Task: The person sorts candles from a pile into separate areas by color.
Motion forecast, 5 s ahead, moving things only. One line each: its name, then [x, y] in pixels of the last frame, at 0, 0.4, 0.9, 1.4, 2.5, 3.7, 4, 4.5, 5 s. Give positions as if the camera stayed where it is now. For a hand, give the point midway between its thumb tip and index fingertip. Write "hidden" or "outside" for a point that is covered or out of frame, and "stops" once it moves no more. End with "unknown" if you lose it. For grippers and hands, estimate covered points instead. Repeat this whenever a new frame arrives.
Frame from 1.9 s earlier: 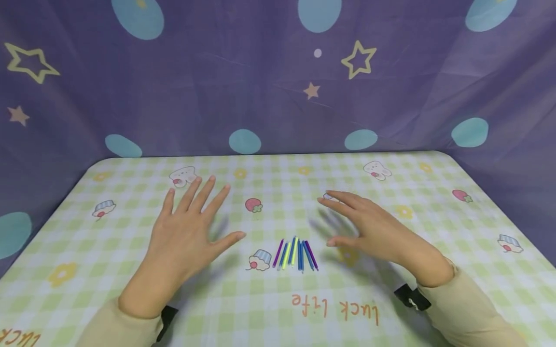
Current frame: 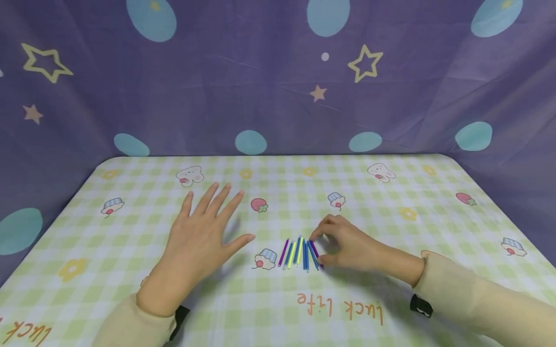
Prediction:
purple candle: [316, 254] [320, 247] [324, 246] [323, 232] [313, 203] [316, 186] [317, 186] [320, 187] [323, 187]
purple candle: [283, 254] [283, 254] [283, 254] [283, 254] [283, 254] [283, 244] [283, 245] [283, 244] [281, 227]
left hand: [241, 214] [240, 216] [242, 219] [244, 220] [275, 242] [277, 246] [275, 246] [273, 246] [275, 228]
right hand: [307, 252] [314, 249] [321, 247] [318, 235] [307, 204] [311, 187] [311, 186] [317, 184] [323, 183]

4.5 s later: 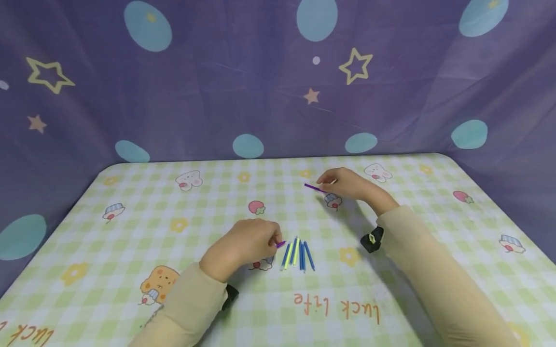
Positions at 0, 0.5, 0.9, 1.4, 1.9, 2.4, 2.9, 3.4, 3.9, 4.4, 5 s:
purple candle: [279, 245] [276, 228] [294, 213] [311, 192] [318, 193] [318, 192] [313, 191] stops
left hand: [270, 247] [271, 229] [289, 212] [304, 192] [312, 192] [312, 193] [305, 194] [287, 216] [281, 241] [280, 247] [277, 247]
right hand: [313, 185] [318, 184] [324, 184] [330, 183] [329, 185] [328, 187] [323, 190] [312, 205] [307, 213] [307, 214] [303, 236]

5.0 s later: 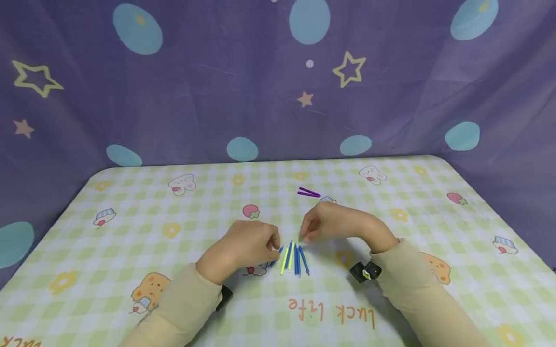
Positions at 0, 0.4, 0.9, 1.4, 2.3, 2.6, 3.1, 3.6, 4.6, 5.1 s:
blue candle: [275, 256] [272, 248] [265, 241] [259, 234] [214, 196] [209, 203] [209, 208] stops
blue candle: [304, 260] [304, 261] [304, 261] [306, 260] [310, 255] [309, 255] [310, 255] [312, 254] [308, 235] [272, 222]
left hand: [271, 252] [264, 247] [254, 241] [251, 231] [211, 195] [206, 202] [203, 208] [207, 204] [205, 203] [203, 201]
right hand: [298, 241] [296, 250] [296, 253] [296, 252] [295, 247] [295, 246] [296, 247] [296, 247] [295, 233] [261, 222]

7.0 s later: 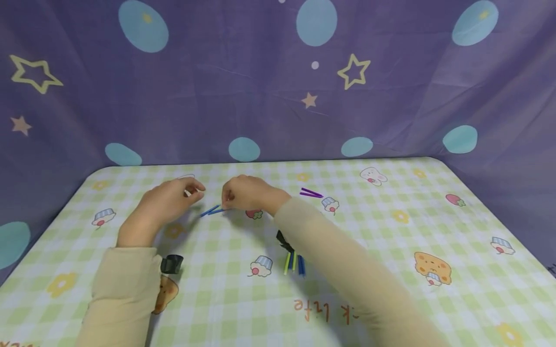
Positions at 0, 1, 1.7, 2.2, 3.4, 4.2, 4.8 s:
left hand: [199, 192] [234, 206] [266, 231] [278, 248] [278, 254] stops
right hand: [218, 208] [286, 234] [298, 243] [304, 243] [302, 246] [298, 254] [295, 259]

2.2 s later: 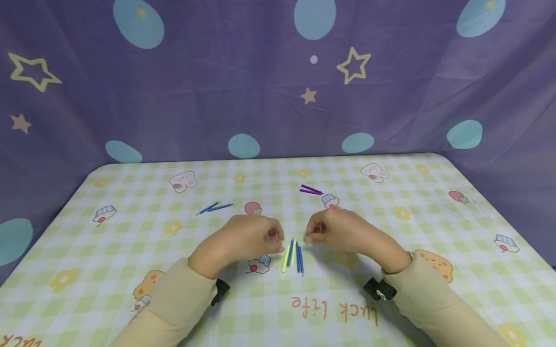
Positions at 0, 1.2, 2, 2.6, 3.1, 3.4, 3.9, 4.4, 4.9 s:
blue candle: [301, 260] [301, 260] [302, 260] [299, 259] [299, 258] [299, 257] [299, 255] [304, 251] [304, 249]
left hand: [276, 246] [276, 251] [276, 252] [276, 252] [281, 251] [282, 253] [277, 254] [273, 257] [270, 255]
right hand: [302, 241] [300, 244] [296, 252] [293, 257] [294, 257] [294, 256] [295, 257] [303, 258] [305, 258]

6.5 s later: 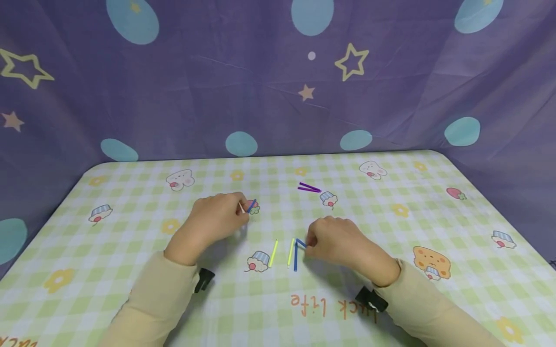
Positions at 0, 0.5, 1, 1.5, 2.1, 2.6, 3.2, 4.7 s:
blue candle: [248, 209] [229, 205] [224, 208] [221, 207] stops
blue candle: [303, 245] [304, 245] [304, 245] [304, 245] [303, 245] [304, 245] [304, 234] [226, 203]
left hand: [238, 214] [219, 209] [213, 210] [210, 210] [209, 208] [209, 207] [207, 205] [201, 200]
right hand: [303, 250] [303, 249] [303, 250] [303, 250] [304, 250] [304, 249] [302, 238] [225, 202]

